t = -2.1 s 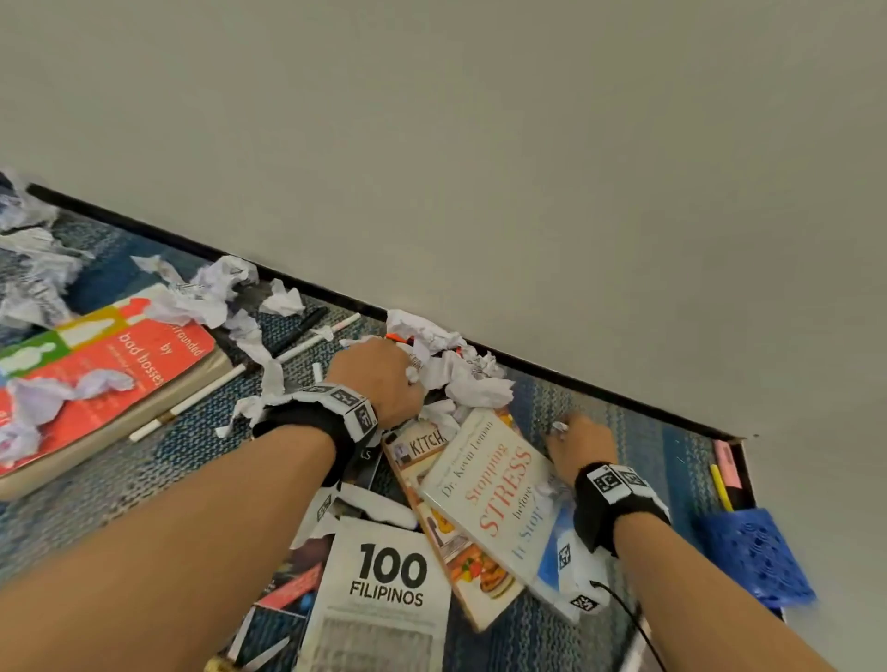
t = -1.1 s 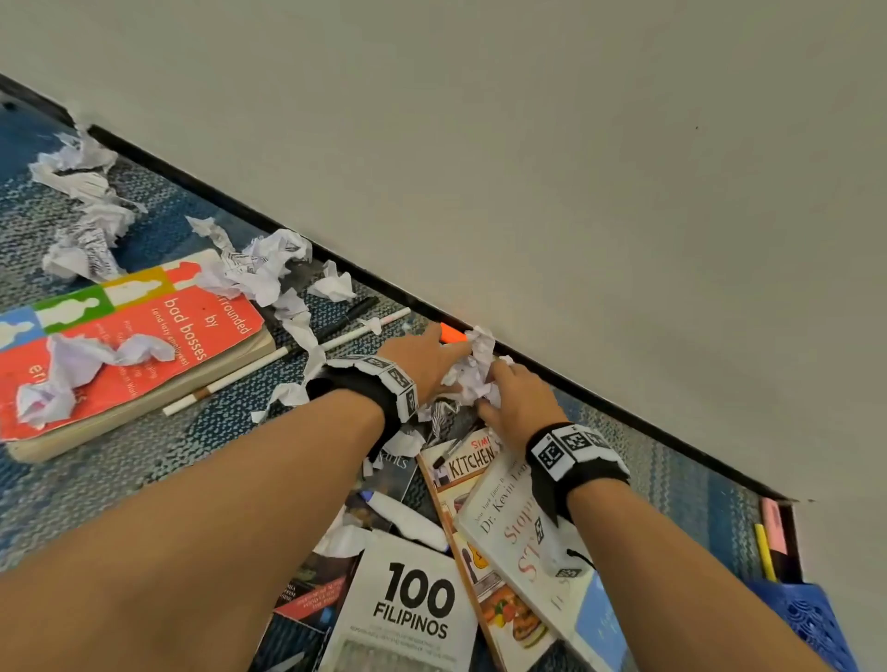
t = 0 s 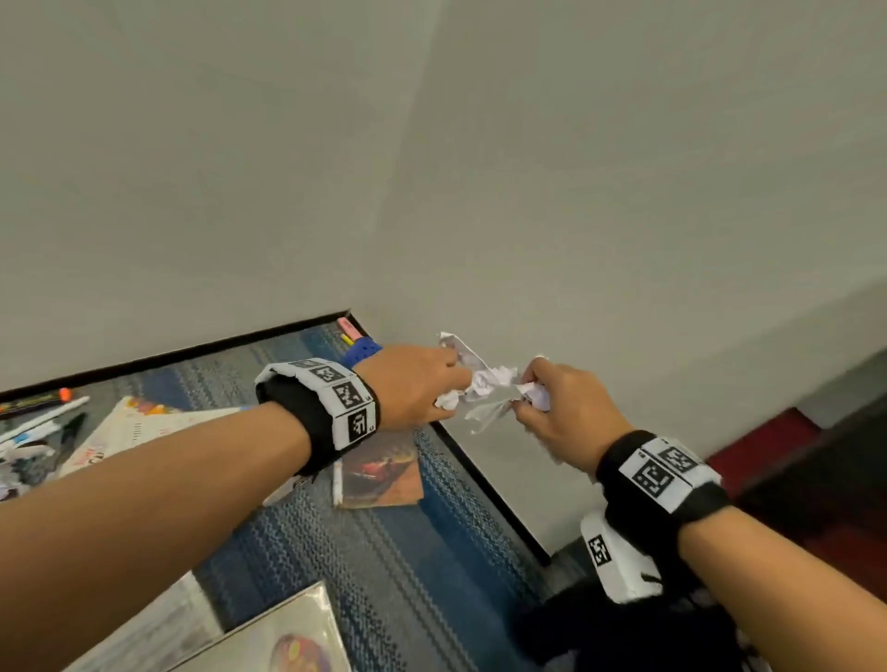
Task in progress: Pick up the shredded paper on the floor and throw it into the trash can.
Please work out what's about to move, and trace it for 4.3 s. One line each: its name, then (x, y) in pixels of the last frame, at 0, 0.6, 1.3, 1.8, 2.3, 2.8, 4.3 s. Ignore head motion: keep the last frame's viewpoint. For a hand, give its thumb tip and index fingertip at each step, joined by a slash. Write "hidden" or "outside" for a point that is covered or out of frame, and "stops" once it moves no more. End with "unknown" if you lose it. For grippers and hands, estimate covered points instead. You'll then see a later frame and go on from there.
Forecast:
bunch of crumpled white paper: (492, 387) (841, 616) (777, 614) (759, 564) stops
black trash can with silver rim: hidden outside outside outside (729, 637) (711, 581) (788, 606)
left hand: (456, 404)/(459, 388) outside outside outside (837, 618)/(801, 589) (761, 574)/(722, 561) (821, 626)/(730, 585)
right hand: (509, 399)/(522, 389) outside outside outside (860, 643)/outside (834, 574)/(817, 620) outside/(764, 657)

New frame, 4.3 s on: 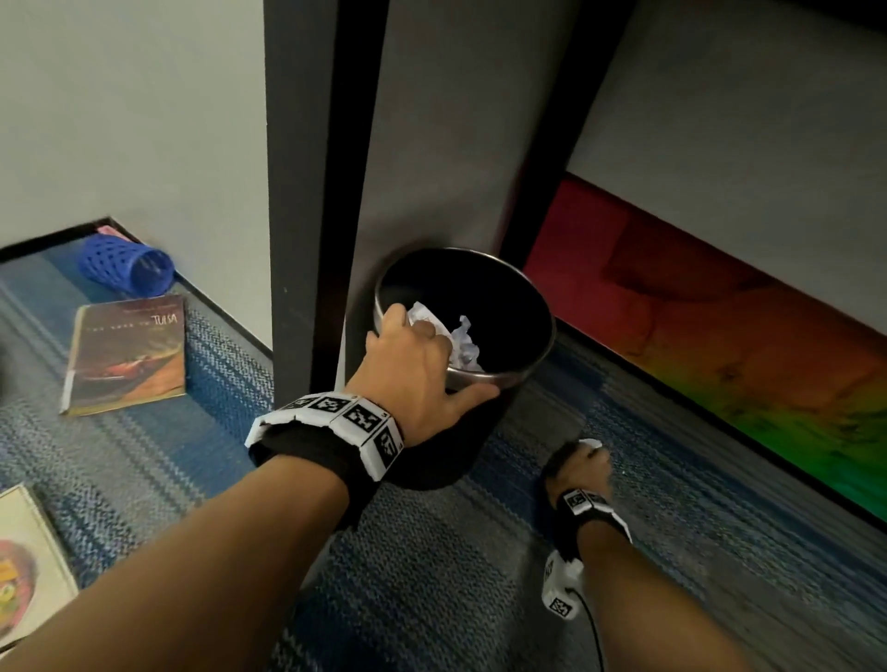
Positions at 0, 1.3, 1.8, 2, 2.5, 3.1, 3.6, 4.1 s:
black trash can with silver rim: (457, 371) (229, 451) hidden hidden hidden hidden hidden hidden
left hand: (500, 383)/(433, 373) outside unknown
right hand: (551, 475)/(584, 449) outside outside outside outside unknown

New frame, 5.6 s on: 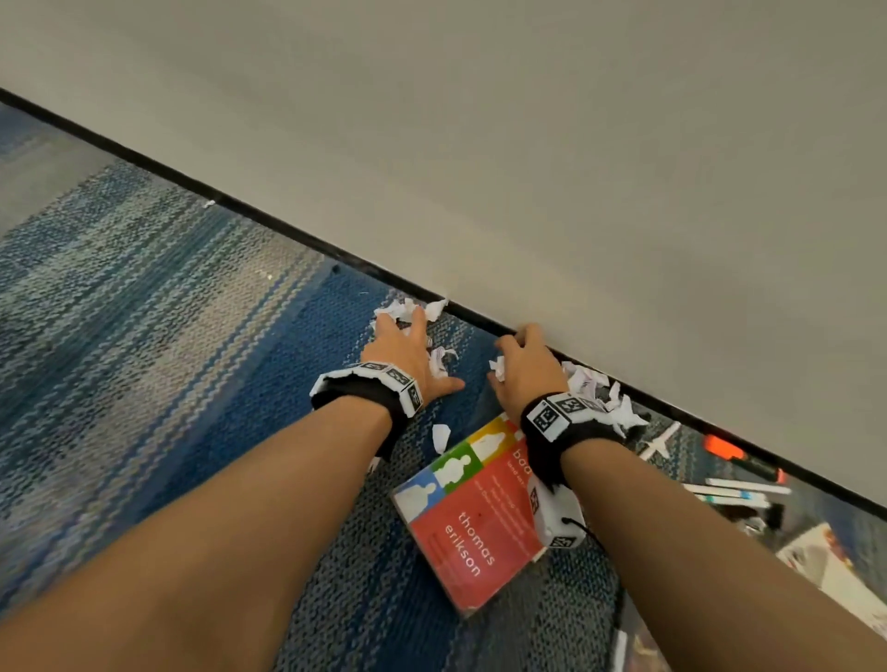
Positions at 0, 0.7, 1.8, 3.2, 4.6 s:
twisted white paper strip: (498, 369) (429, 413) (864, 547) hidden hidden
long cluster of crumpled white paper: (420, 326) (398, 339) (719, 496) hidden hidden
left hand: (465, 383)/(418, 310) (406, 345)/(390, 341) (689, 484)/(695, 461) unknown
right hand: (492, 375)/(499, 347) (407, 433)/(433, 388) (805, 556)/(829, 588) unknown

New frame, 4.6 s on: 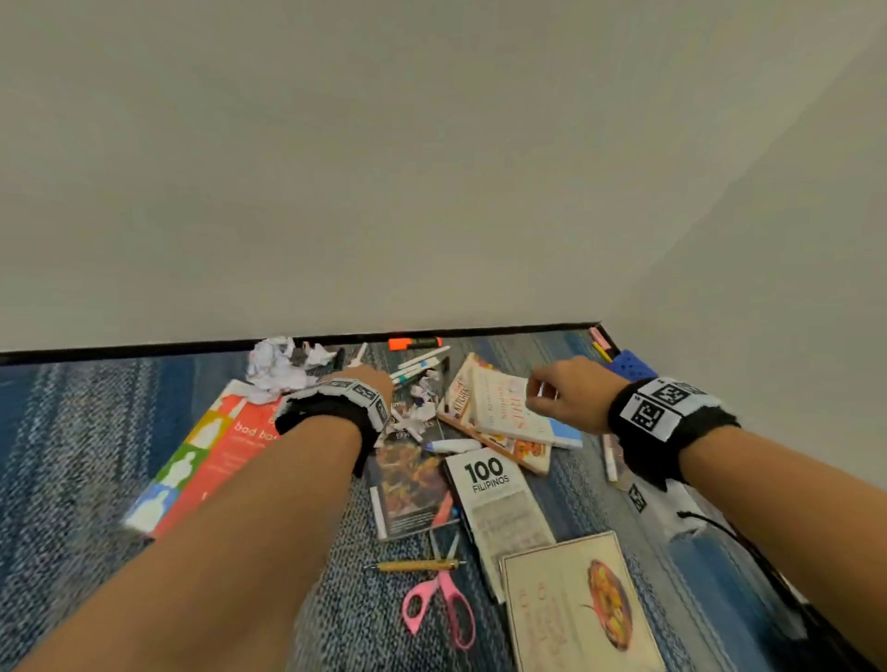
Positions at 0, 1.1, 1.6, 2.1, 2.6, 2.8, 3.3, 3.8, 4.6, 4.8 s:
large crumpled white paper wad: (274, 367) (274, 367) (274, 367) (286, 363) (291, 368) (260, 346) (296, 335) (655, 428) outside outside
small crumpled white paper scrap: (319, 356) (319, 356) (319, 356) (319, 356) (319, 356) (316, 373) (356, 354) hidden hidden hidden
bunch of white paper shreds: (420, 405) (421, 394) (429, 381) hidden hidden hidden hidden hidden hidden hidden
left hand: (374, 406)/(371, 410) (362, 423)/(369, 406) (353, 362)/(338, 385) (288, 337)/(263, 323) (295, 377)/(282, 365) (268, 355)/(269, 355) (298, 350)/(301, 349) (630, 427)/(615, 428) outside outside
right hand: (527, 402)/(534, 400) (430, 406)/(419, 386) (431, 357)/(435, 366) (369, 351)/(374, 359) (343, 346)/(350, 346) (314, 370)/(319, 353) (352, 362)/(350, 349) (620, 457)/(621, 453) outside outside

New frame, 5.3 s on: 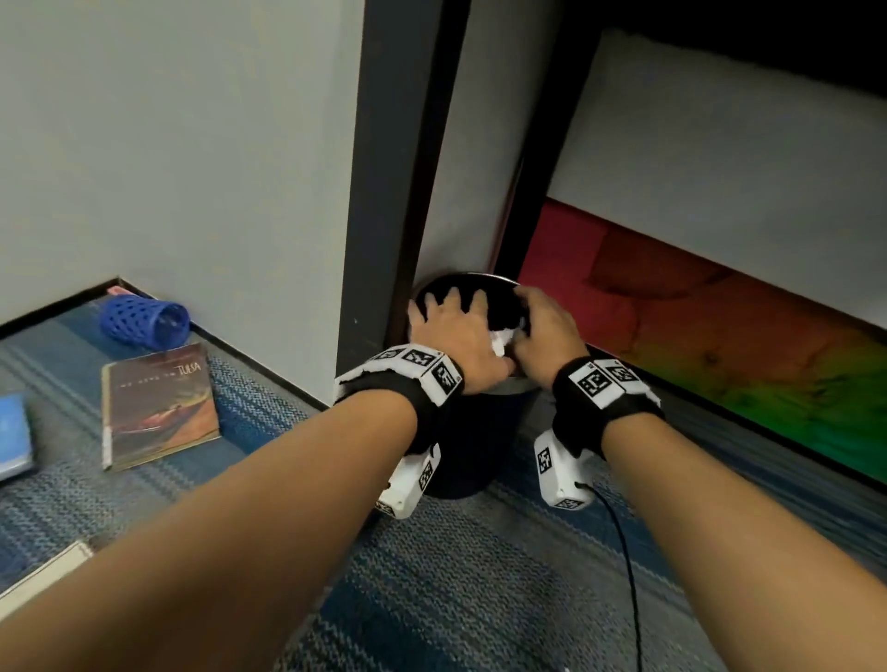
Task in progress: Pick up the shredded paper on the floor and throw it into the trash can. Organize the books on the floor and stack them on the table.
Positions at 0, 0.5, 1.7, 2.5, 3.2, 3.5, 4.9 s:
cream A Pinch of Love cookbook: (42, 579) (42, 579) outside outside outside outside outside
white and blue Stopping Stress book: (14, 436) (14, 436) (14, 436) (14, 436) (14, 436) outside outside
left hand: (514, 361)/(477, 294) (324, 472)/(341, 451) outside outside outside outside outside
right hand: (516, 332)/(517, 291) (331, 375)/(315, 375) outside outside unknown

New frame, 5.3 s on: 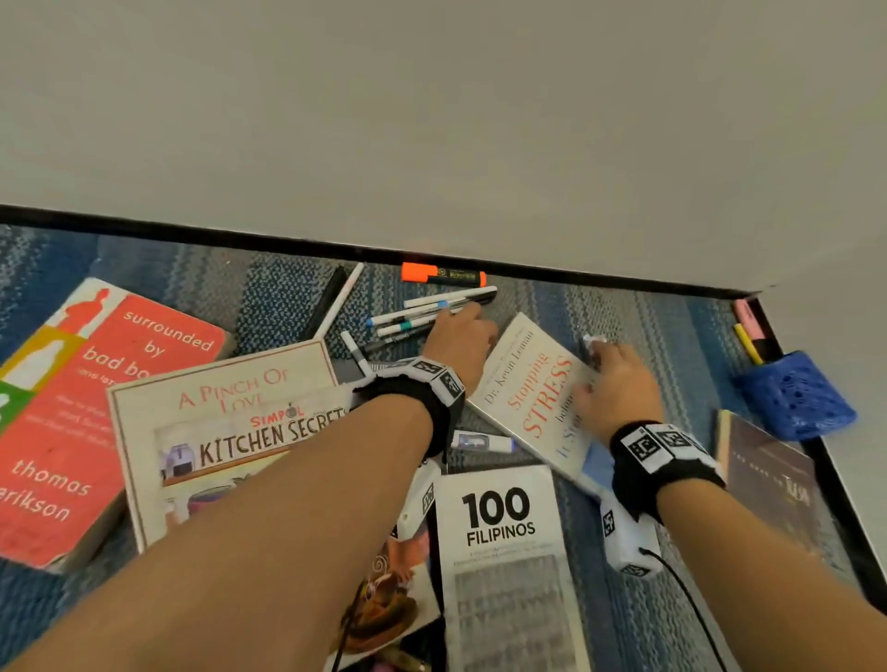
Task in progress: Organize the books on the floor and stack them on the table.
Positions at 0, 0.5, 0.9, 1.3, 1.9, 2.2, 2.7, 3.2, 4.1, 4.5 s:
cream A Pinch of Love cookbook: (229, 436) (229, 436) (229, 436) (229, 436) (229, 436) (229, 436) (229, 436) (229, 436) (254, 457) (390, 388)
Kitchen Secrets cookbook: (298, 533) (298, 533) (298, 533) (298, 533) (298, 533) (298, 533) (298, 533) (298, 533) (303, 542) (402, 560)
left hand: (481, 344)/(495, 335) (506, 350)/(504, 356) (813, 587)/(830, 589) outside unknown
right hand: (581, 379)/(593, 341) (592, 379)/(604, 373) (839, 502)/(782, 526) outside outside unknown

